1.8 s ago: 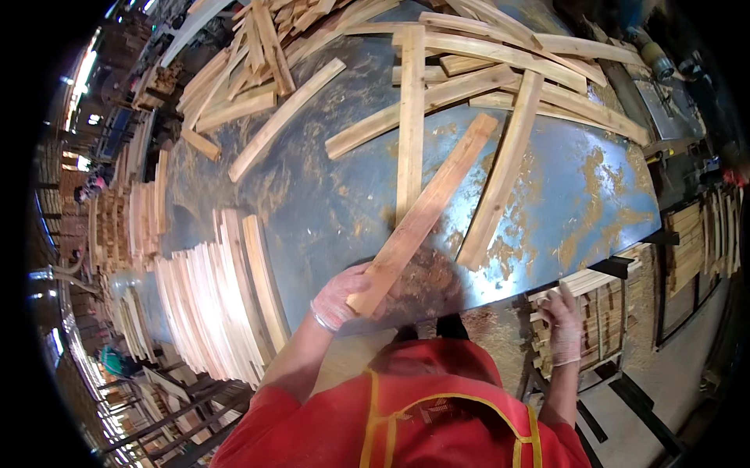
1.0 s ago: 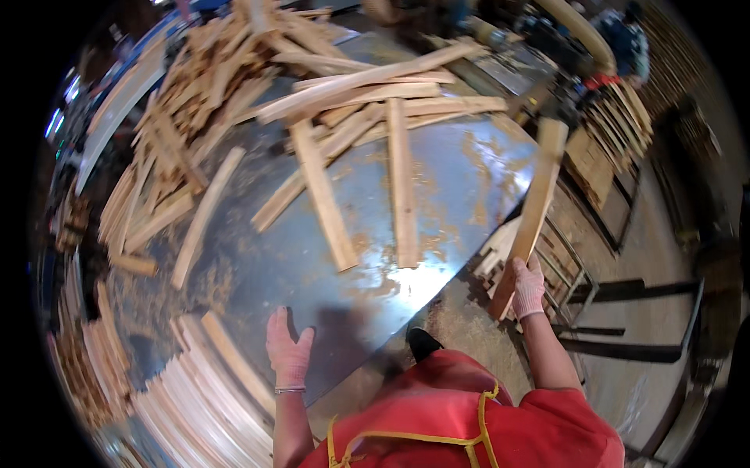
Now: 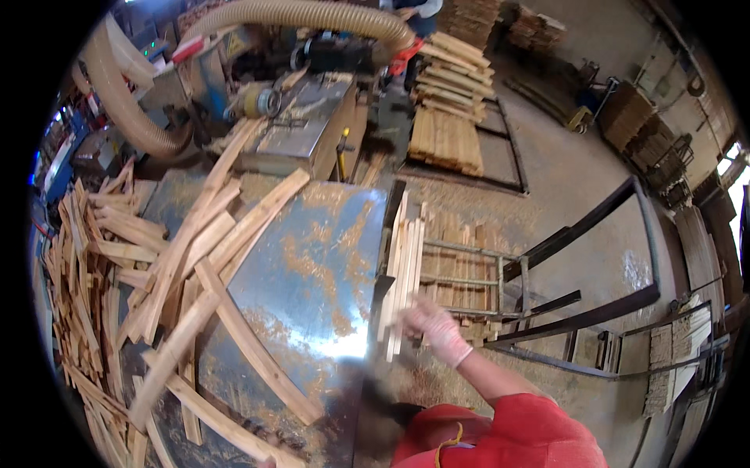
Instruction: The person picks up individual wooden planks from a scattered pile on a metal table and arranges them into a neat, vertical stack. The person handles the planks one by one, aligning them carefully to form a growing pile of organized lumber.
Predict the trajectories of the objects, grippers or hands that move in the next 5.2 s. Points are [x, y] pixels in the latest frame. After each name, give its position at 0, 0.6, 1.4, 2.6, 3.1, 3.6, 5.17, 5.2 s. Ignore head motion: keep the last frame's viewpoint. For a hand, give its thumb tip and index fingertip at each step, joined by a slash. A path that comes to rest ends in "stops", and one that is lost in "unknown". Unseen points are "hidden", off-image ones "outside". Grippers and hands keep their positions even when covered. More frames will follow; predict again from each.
pale wooden plank: [217, 421] outside outside outside outside outside hidden hidden
left hand: [263, 459]/[264, 438] outside outside outside outside outside outside outside
right hand: [405, 312]/[406, 296] outside outside unknown

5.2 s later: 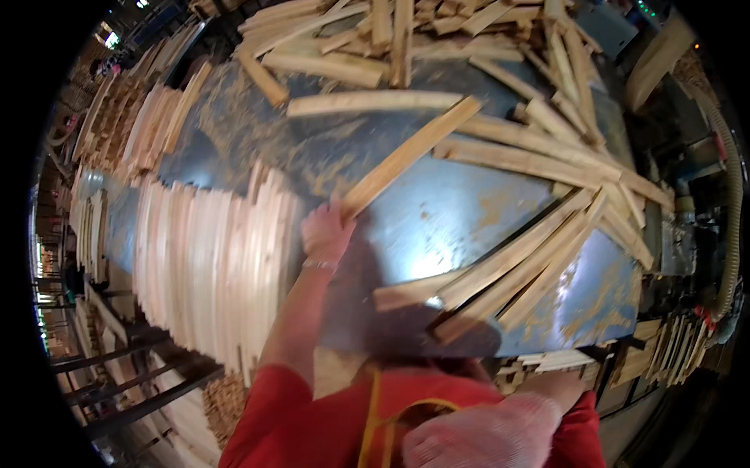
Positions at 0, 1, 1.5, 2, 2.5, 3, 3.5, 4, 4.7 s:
wooden plank: [404, 160] [512, 259] [554, 401] [554, 365] hidden hidden hidden hidden hidden
brown-streaked wooden plank: [516, 161] [516, 161] [505, 165] [475, 186] [407, 228] [319, 232] [227, 262] stops
bunch of three wooden planks: [524, 263] [524, 263] [524, 263] [524, 263] [524, 263] [524, 263] [513, 273] [498, 245] [327, 275]
left hand: [355, 225]/[336, 198] [431, 340]/[432, 314] [451, 235]/[440, 197] [454, 253]/[437, 229] [373, 311]/[363, 305] [294, 322]/[288, 312] [291, 307]/[271, 278] [451, 300]/[443, 252] [324, 342]/[305, 315]
right hand: outside [489, 295]/[487, 268] [529, 395]/[531, 394] [549, 370]/[554, 366] [456, 368]/[453, 343] [433, 359]/[432, 342] [564, 258]/[568, 261] [481, 268]/[483, 253] [327, 299]/[337, 285]

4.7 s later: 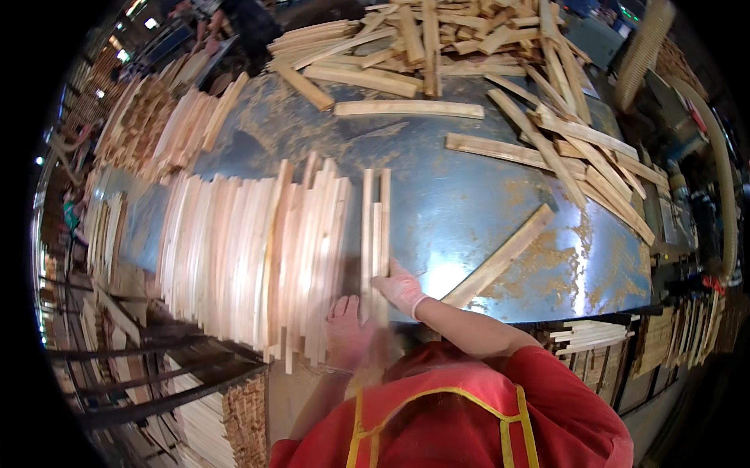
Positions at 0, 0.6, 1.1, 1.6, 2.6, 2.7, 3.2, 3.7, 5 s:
bunch of three wooden planks: [375, 257] [346, 258] [346, 258] hidden hidden hidden hidden hidden hidden
wooden plank: [498, 257] [497, 258] [468, 246] [350, 274] hidden hidden hidden hidden hidden
wooden plank: [539, 146] [539, 146] [526, 131] [473, 221] [375, 236] [392, 233] [362, 261] hidden hidden
wooden plank: [513, 154] [513, 154] [513, 154] [472, 240] [359, 264] [363, 257] [363, 257] hidden hidden
wooden plank: hidden hidden hidden hidden hidden [569, 161] [569, 161] [516, 206] [417, 243]
bundle of wooden planks: hidden hidden hidden hidden hidden hidden [343, 247] [343, 247] [376, 256]
left hand: [373, 321]/[354, 295] [434, 315]/[422, 277] [432, 311]/[425, 299] [359, 320]/[340, 299] [364, 325]/[383, 315] [388, 328]/[392, 321] [367, 297]/[348, 269] [380, 286]/[367, 261] [349, 258]/[331, 263]
right hand: [376, 279]/[383, 269] [484, 285]/[474, 264] [538, 168]/[535, 143] [467, 235]/[474, 216] [379, 264]/[374, 265] [395, 243]/[385, 247] [442, 213]/[435, 191] [508, 207]/[510, 182] [398, 232]/[414, 216]

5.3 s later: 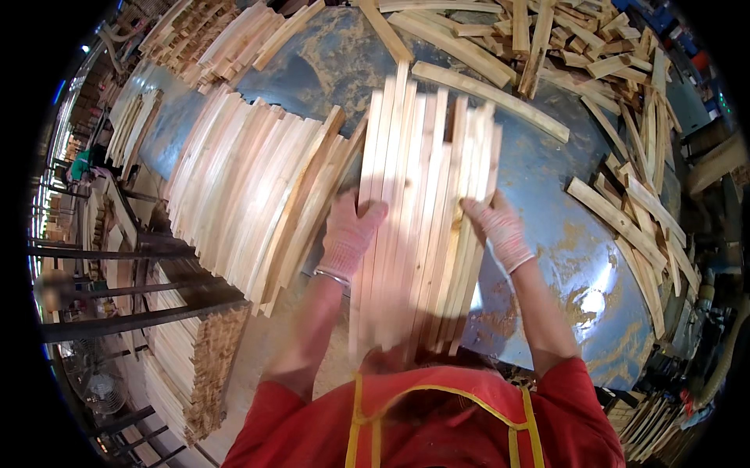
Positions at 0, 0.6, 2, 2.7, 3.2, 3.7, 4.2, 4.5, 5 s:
bundle of wooden planks: [422, 216] [370, 271] [365, 246] [363, 253] [355, 240] [364, 233] [333, 211] [277, 199] [266, 202]
left hand: [384, 208]/[365, 201] [335, 255]/[326, 218] [417, 270]/[399, 266] [401, 223]/[392, 212] [330, 213]/[302, 190] [332, 226]/[308, 208] [307, 224]/[297, 210] [256, 204]/[253, 194] [259, 218]/[243, 190]
right hand: [462, 199]/[473, 184] [451, 278]/[465, 239] [452, 177]/[458, 155] [476, 192]/[480, 177] [408, 248]/[429, 220] [403, 261]/[414, 247] [366, 239]/[373, 250] [299, 215]/[313, 228] [411, 169]/[417, 157]

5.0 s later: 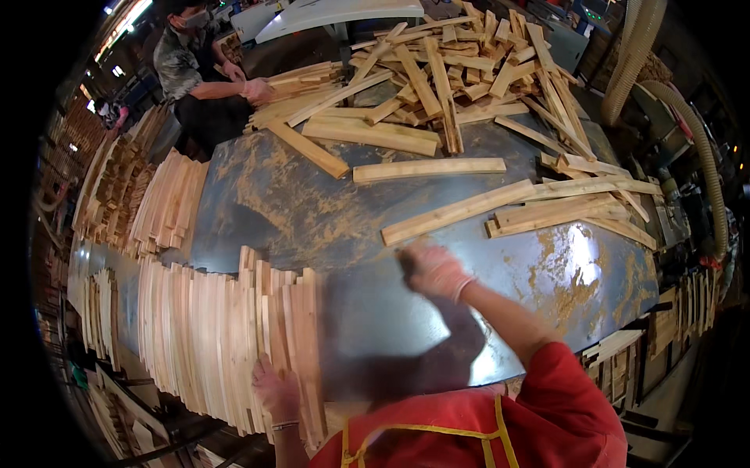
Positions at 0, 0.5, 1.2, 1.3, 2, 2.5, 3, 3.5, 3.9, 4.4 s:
wooden plank: [457, 212] [415, 325] [365, 353] [345, 345] [328, 368] [328, 368] hidden hidden hidden hidden
wooden plank: hidden [553, 221] [535, 279] [512, 296] [500, 296] [416, 327] [323, 365] [329, 352] hidden hidden
wooden plank: hidden [536, 213] [536, 213] [536, 213] [486, 273] [497, 275] [333, 358] [341, 353] hidden hidden
wooden plank: hidden hidden hidden hidden [491, 291] [491, 291] [491, 291] [479, 306] [449, 309] [393, 321]
wooden plank: hidden hidden hidden hidden hidden [537, 195] [537, 195] [537, 195] [541, 199] [511, 280]
left hand: [291, 371]/[263, 353] [432, 345]/[416, 313] [379, 379]/[368, 371] [347, 379]/[333, 367] [445, 357]/[434, 324] [412, 378]/[408, 355] [370, 400]/[343, 384] [444, 374]/[427, 345] [445, 358]/[427, 335] [396, 374]/[383, 360]
right hand: [408, 275]/[406, 260] [455, 296]/[442, 270] [489, 300]/[481, 281] [465, 316]/[459, 305] [490, 295]/[491, 253] [492, 298]/[493, 272] [346, 378]/[347, 356] [481, 322]/[469, 309] [530, 211]/[531, 177] [514, 293]/[501, 281]

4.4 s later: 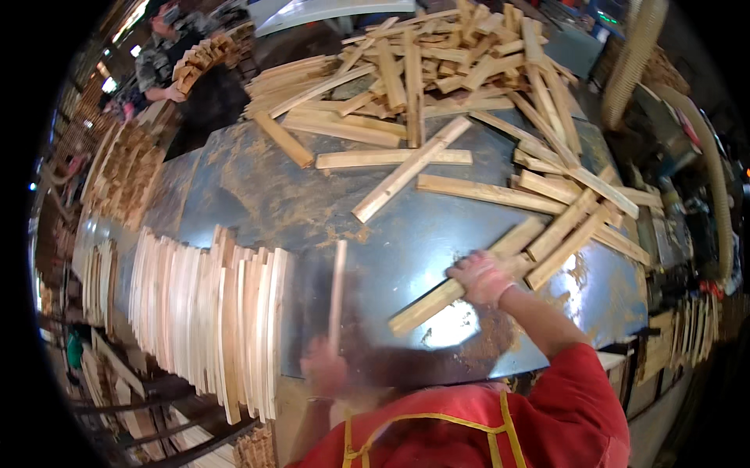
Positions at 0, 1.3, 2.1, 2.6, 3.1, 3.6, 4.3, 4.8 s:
wooden plank: [336, 307] [279, 339] hidden hidden hidden hidden hidden hidden
wooden plank: [466, 276] [377, 306] [286, 339] hidden hidden hidden hidden hidden
wooden plank: [568, 220] [430, 306] [414, 300] [372, 308] [310, 316] [275, 331] hidden hidden
pair of wooden planks: [568, 246] [568, 246] [498, 272] [440, 279] [321, 309] [291, 329] hidden hidden
wooden plank: hidden hidden hidden hidden [578, 244] [568, 240] [481, 307] [373, 336]
wooden plank: hidden hidden [541, 238] [541, 238] [541, 238] [541, 238] [538, 237] [393, 312]
left hand: [336, 360]/[326, 345] [371, 350]/[373, 338] [390, 366]/[376, 337] [370, 369]/[376, 352] [353, 363]/[321, 333] [329, 361]/[305, 333] [432, 351]/[424, 318] [372, 392]/[361, 379]
right hand: [463, 290]/[451, 276] [412, 363]/[411, 357] [486, 284]/[483, 253] [418, 258]/[432, 221] [342, 341]/[345, 318] [562, 244]/[569, 253] [528, 240]/[522, 221] [389, 285]/[394, 284]

